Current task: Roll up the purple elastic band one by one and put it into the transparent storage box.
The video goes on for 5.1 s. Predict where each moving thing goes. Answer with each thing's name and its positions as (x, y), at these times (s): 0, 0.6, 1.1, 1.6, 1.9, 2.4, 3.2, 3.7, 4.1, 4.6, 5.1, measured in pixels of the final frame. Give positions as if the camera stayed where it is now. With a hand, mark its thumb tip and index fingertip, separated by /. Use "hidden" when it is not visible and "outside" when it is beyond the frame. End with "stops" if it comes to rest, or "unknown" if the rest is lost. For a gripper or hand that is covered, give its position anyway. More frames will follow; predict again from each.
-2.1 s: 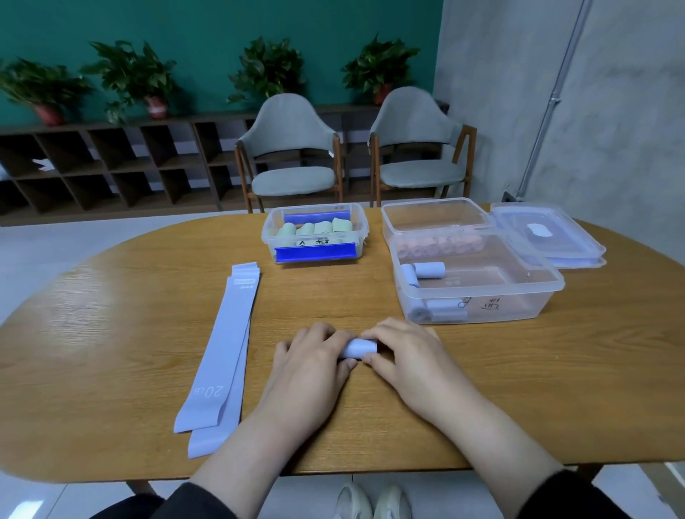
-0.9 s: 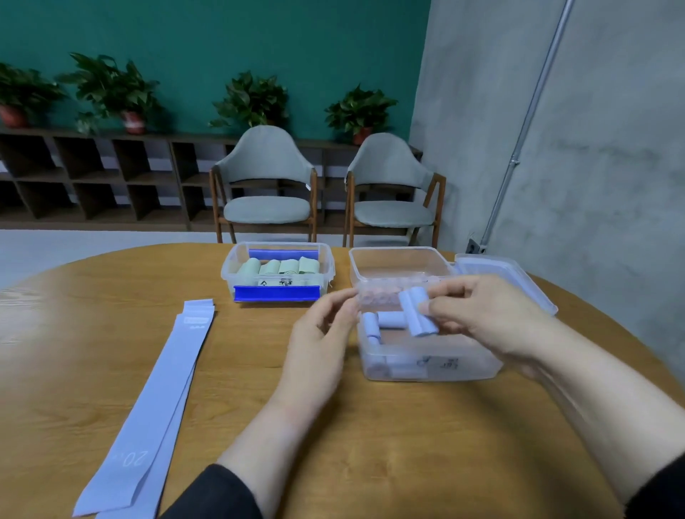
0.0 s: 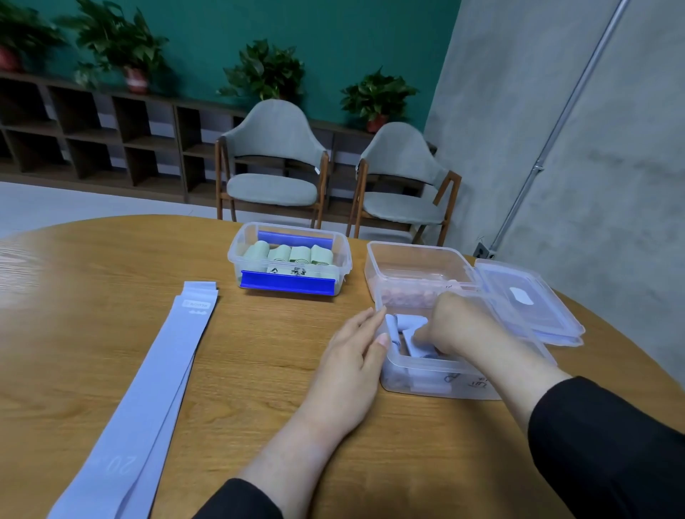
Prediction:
purple elastic band: (152, 385) (152, 385) (152, 385) (152, 385) (152, 385) (158, 378) (265, 325) (320, 395) (316, 399) (314, 410) (313, 411)
left hand: (380, 333)/(384, 307) (381, 333)/(383, 305) (381, 334)/(384, 306) (265, 267)/(286, 262) (89, 414)/(110, 390) (21, 420)/(49, 460) (228, 167)/(215, 177) (280, 334)/(281, 314) (298, 408)/(303, 377) outside (292, 518)/outside
right hand: (429, 337)/(437, 331) (414, 339)/(431, 338) (414, 329)/(433, 338) (306, 327)/(308, 339) outside/(112, 484) (158, 424)/(157, 448) (235, 357)/(230, 342) (332, 421)/(332, 384) (326, 437)/(332, 387) outside outside

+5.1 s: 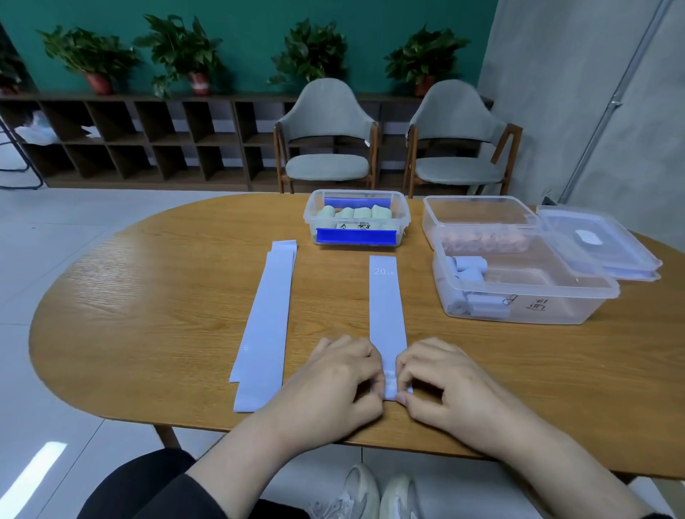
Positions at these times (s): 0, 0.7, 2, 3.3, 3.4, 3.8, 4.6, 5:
purple elastic band: (387, 330) (387, 333) (388, 333) (391, 338) (391, 337) (391, 338) (390, 342) (391, 345)
left hand: (381, 389)/(376, 395) (380, 396)/(376, 391) (380, 376)/(377, 372) (380, 374)/(381, 367) (380, 370)/(381, 367) (381, 376)/(380, 356) (377, 369)/(379, 361) (375, 369)/(377, 360)
right hand: (396, 398)/(403, 396) (398, 395)/(397, 398) (400, 377)/(391, 378) (403, 375)/(394, 372) (403, 374)/(397, 372) (403, 377)/(397, 366) stops

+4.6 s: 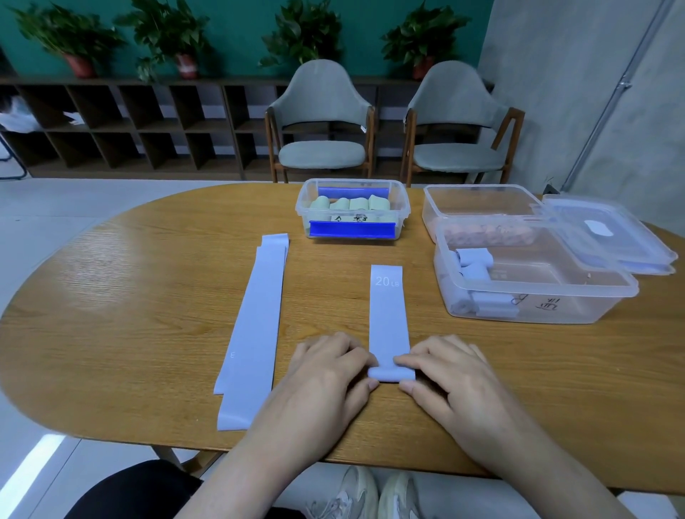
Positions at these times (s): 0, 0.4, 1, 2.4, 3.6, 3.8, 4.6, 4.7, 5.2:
purple elastic band: (390, 345) (391, 347) (390, 351) (389, 356) (391, 362) (391, 363) (395, 366) stops

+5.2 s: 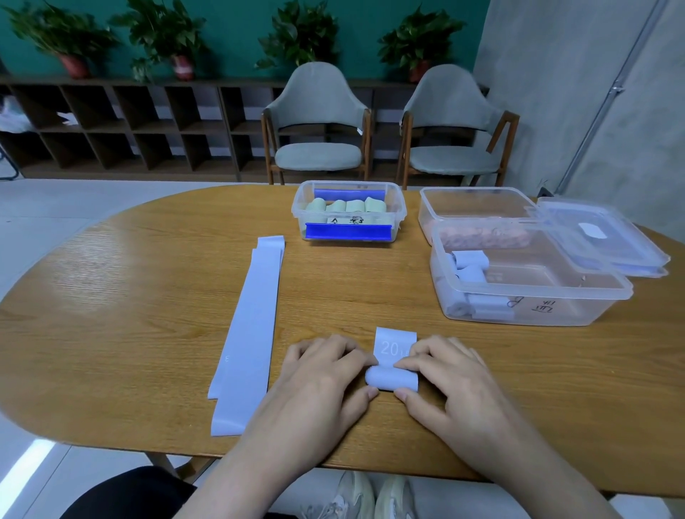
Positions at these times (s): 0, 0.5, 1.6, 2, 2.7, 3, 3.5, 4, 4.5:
purple elastic band: (393, 373) (392, 375) (392, 365) (393, 367) (396, 351) (404, 339) (414, 343) (481, 309) (534, 232)
left hand: (374, 386)/(379, 364) (375, 384)/(378, 365) (377, 363)/(379, 348) (381, 376)/(380, 352) (385, 354)/(385, 323) (394, 341)/(397, 299) (408, 345)/(417, 319) (464, 301)/(462, 278) (436, 246)/(442, 242)
right hand: (400, 392)/(393, 375) (398, 397)/(396, 372) (399, 378)/(397, 359) (404, 376)/(400, 352) (398, 361)/(398, 323) (404, 349)/(401, 329) (412, 352)/(412, 331) (480, 306)/(487, 288) (532, 232)/(545, 245)

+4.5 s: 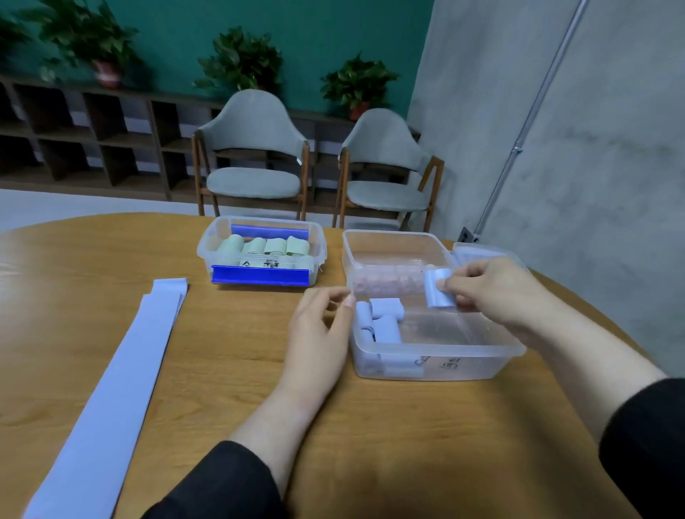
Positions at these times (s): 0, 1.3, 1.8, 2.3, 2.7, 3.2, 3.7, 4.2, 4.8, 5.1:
purple elastic band: (439, 288) (409, 332) stops
purple elastic band: (115, 396) (115, 396) (115, 396) (115, 396) (115, 396) (136, 401) (126, 385) (244, 306) (302, 394) (299, 396)
left hand: (347, 299)/(353, 295) (356, 303)/(356, 277) (357, 305)/(356, 277) (348, 298)/(354, 286) (182, 258)/(203, 261) (95, 428)/(109, 404) (68, 412)/(67, 431) (129, 101)/(147, 143) (266, 386)/(277, 367) (272, 402)/(284, 380)
right hand: (438, 287)/(451, 299) (404, 322)/(426, 323) (409, 325)/(426, 328) (423, 284)/(438, 307) (252, 340)/(245, 342) outside (102, 412)/(101, 421) (216, 369)/(215, 374) (309, 419)/(307, 385) (314, 449)/(304, 451)

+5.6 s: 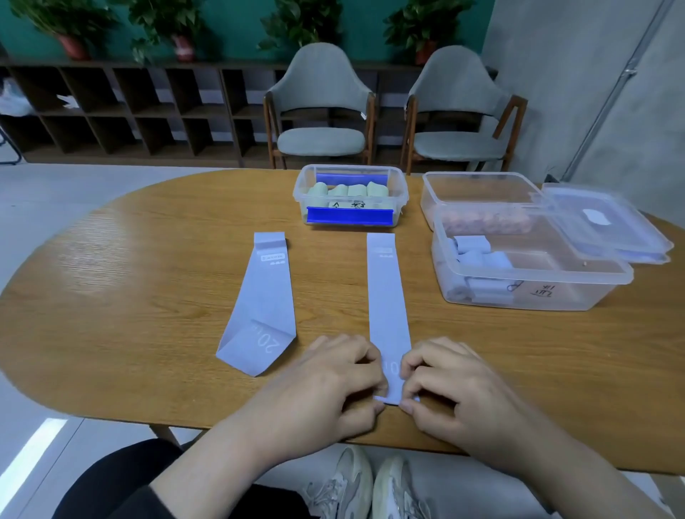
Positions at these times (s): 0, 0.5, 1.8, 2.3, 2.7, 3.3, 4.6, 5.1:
purple elastic band: (387, 317) (388, 316) (389, 311) (390, 311) (393, 315) (393, 320) (396, 333) (395, 337)
left hand: (383, 402)/(381, 395) (381, 394)/(379, 392) (384, 376)/(380, 376) (381, 379)/(381, 365) (382, 366)/(382, 365) stops
right hand: (402, 403)/(414, 406) (403, 392)/(403, 400) (403, 378)/(402, 383) (400, 373)/(394, 375) (402, 373)/(397, 373) (402, 375)/(397, 369) stops

